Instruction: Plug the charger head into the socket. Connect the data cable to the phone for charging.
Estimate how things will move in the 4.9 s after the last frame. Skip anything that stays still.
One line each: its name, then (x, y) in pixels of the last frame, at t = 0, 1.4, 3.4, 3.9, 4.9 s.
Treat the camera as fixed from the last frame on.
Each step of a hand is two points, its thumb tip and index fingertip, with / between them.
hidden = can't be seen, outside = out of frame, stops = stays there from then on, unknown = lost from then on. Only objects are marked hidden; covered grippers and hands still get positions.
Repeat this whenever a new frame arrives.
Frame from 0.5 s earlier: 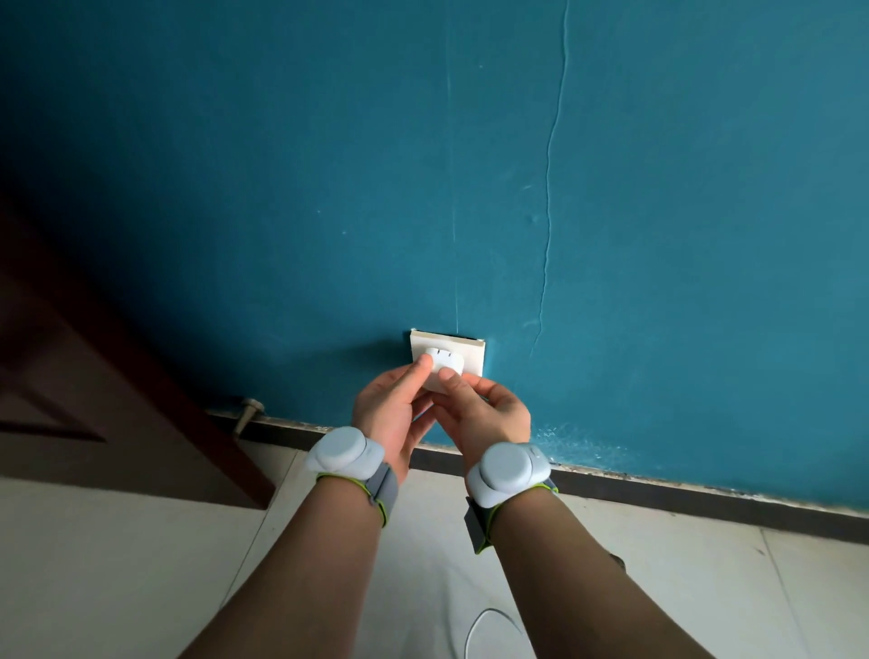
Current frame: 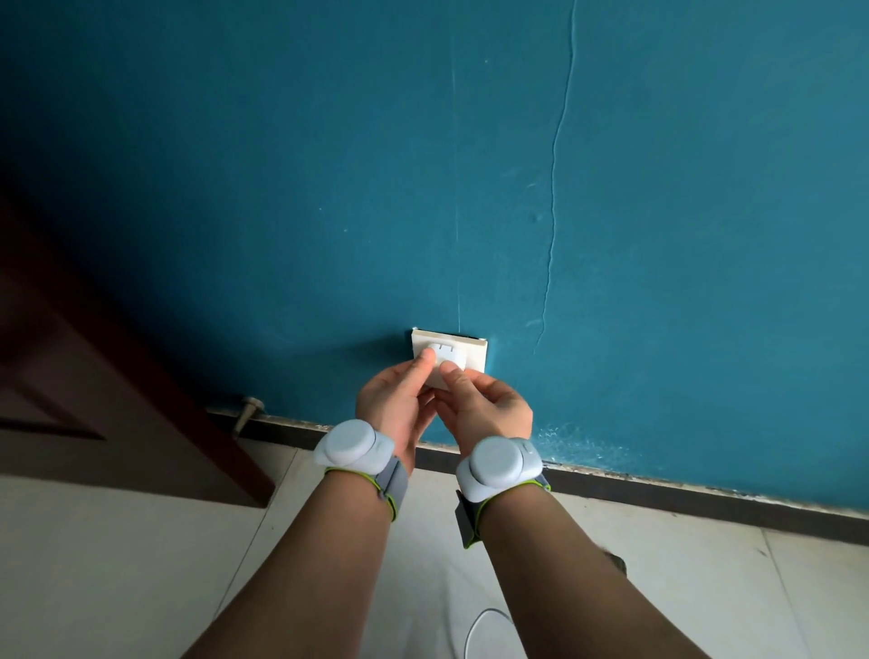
smartphone in patterned case: hidden hidden (597, 596) (591, 596) (579, 540)
left hand: (432, 355)/(439, 365) (433, 354)/(438, 359) (527, 589)/(518, 581) (527, 597)/(519, 588) (545, 492)/(562, 522)
right hand: (444, 365)/(452, 376) (446, 360)/(446, 371) (562, 612)/(629, 598) (559, 611)/(619, 606) (606, 500)/(546, 512)

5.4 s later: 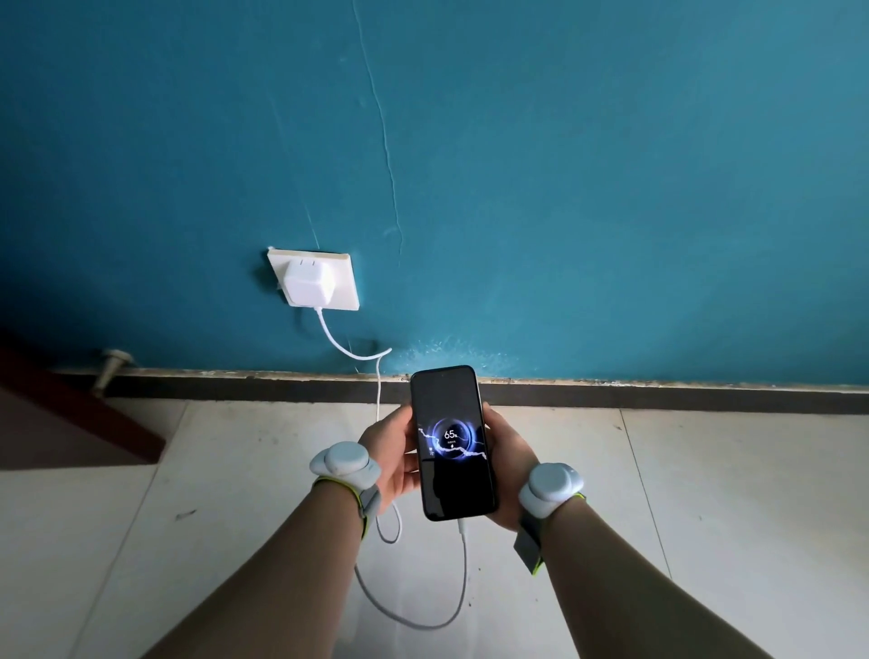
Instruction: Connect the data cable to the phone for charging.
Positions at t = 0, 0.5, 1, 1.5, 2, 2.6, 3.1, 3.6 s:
smartphone in patterned case: (454, 443) (452, 447) (449, 449) (453, 454) (455, 451) (454, 468) (470, 484) (469, 490)
left hand: (427, 404)/(445, 424) (425, 407)/(441, 424) (414, 414)/(432, 436) (421, 437)/(431, 450) (426, 434)/(437, 449) (429, 448)/(438, 462) (414, 473)/(417, 476) (409, 477)/(415, 478)
right hand: (471, 402)/(426, 424) (472, 409)/(427, 431) (466, 409)/(417, 432) (460, 424)/(418, 453) (458, 418)/(429, 445) (466, 471)/(460, 454) (477, 484)/(479, 463) (473, 489)/(478, 472)

